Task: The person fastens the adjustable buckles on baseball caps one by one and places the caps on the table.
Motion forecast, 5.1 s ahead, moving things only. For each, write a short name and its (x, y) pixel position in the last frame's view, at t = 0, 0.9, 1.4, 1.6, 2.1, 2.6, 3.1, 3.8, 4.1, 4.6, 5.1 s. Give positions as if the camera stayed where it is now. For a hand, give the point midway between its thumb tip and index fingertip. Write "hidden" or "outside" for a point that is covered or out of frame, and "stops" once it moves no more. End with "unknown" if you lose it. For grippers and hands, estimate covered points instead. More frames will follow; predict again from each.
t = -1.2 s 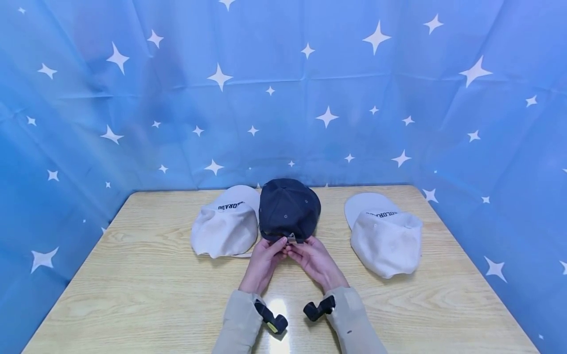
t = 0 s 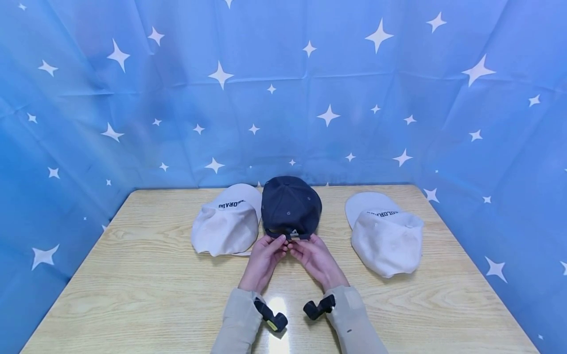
left hand: (290, 239) (279, 231) (289, 236) (289, 236) (291, 238) (289, 238) (286, 236) (291, 238) stops

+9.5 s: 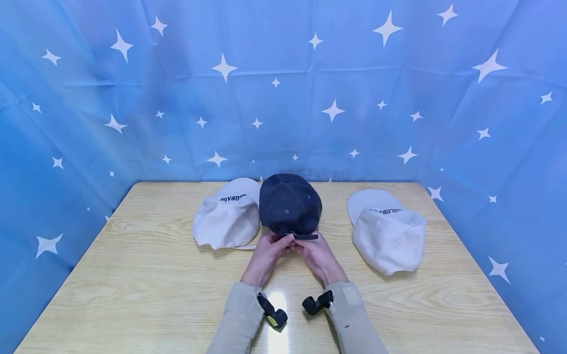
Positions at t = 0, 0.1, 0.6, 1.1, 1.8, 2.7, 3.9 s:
dark navy baseball cap: (290, 205) (289, 205) (289, 204) (296, 201) (300, 200) (297, 216) (299, 218)
left hand: (298, 235) (298, 235) (294, 232) (270, 222) (269, 222) (273, 217) (281, 217)
right hand: (301, 236) (300, 236) (299, 234) (314, 226) (321, 225) (334, 215) (338, 215)

